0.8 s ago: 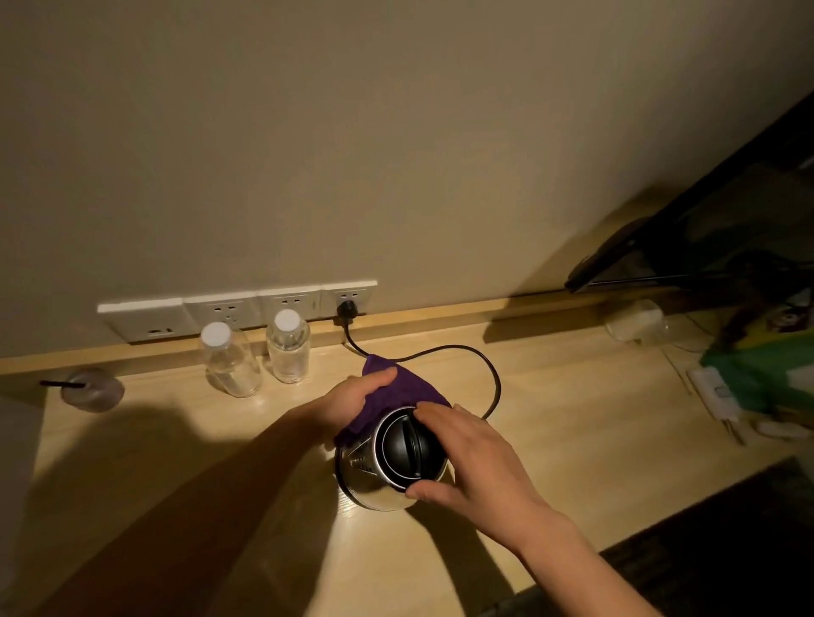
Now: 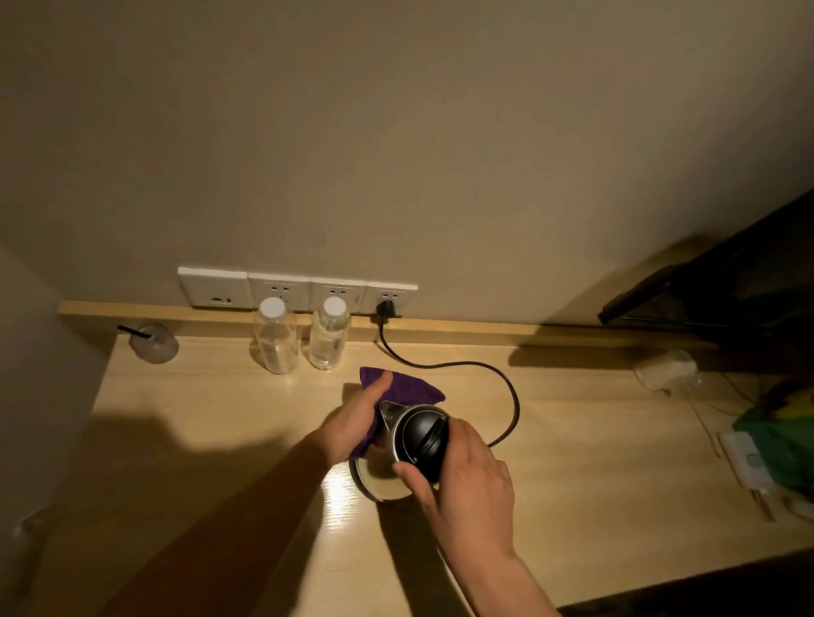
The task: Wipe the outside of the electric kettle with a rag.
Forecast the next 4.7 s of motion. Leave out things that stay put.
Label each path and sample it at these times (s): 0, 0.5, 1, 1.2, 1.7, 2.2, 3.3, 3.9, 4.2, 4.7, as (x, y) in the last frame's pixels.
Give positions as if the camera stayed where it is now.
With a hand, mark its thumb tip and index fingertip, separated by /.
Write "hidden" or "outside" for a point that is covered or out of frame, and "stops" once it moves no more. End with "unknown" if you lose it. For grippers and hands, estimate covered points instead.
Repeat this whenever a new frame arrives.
purple rag: (388, 394) (372, 402) (372, 414) (374, 420) (361, 446) (367, 482) (161, 542) (167, 443) (163, 445) (176, 439)
left hand: (390, 366)/(405, 401) (376, 387)/(402, 397) (367, 399)/(395, 414) (378, 414)/(397, 416) (370, 429)/(386, 424) (396, 471)/(382, 451) (110, 527)/(141, 496) (128, 415)/(131, 406) (120, 426)/(93, 407) (178, 444)/(166, 402)
right hand: (395, 461)/(442, 425) (415, 468)/(433, 392) (404, 458)/(430, 427) (397, 455)/(437, 434) (410, 466)/(439, 437) (409, 458)/(428, 441) (227, 484)/(216, 495) (223, 415)/(213, 419) (209, 427)/(223, 393) (177, 461)/(201, 400)

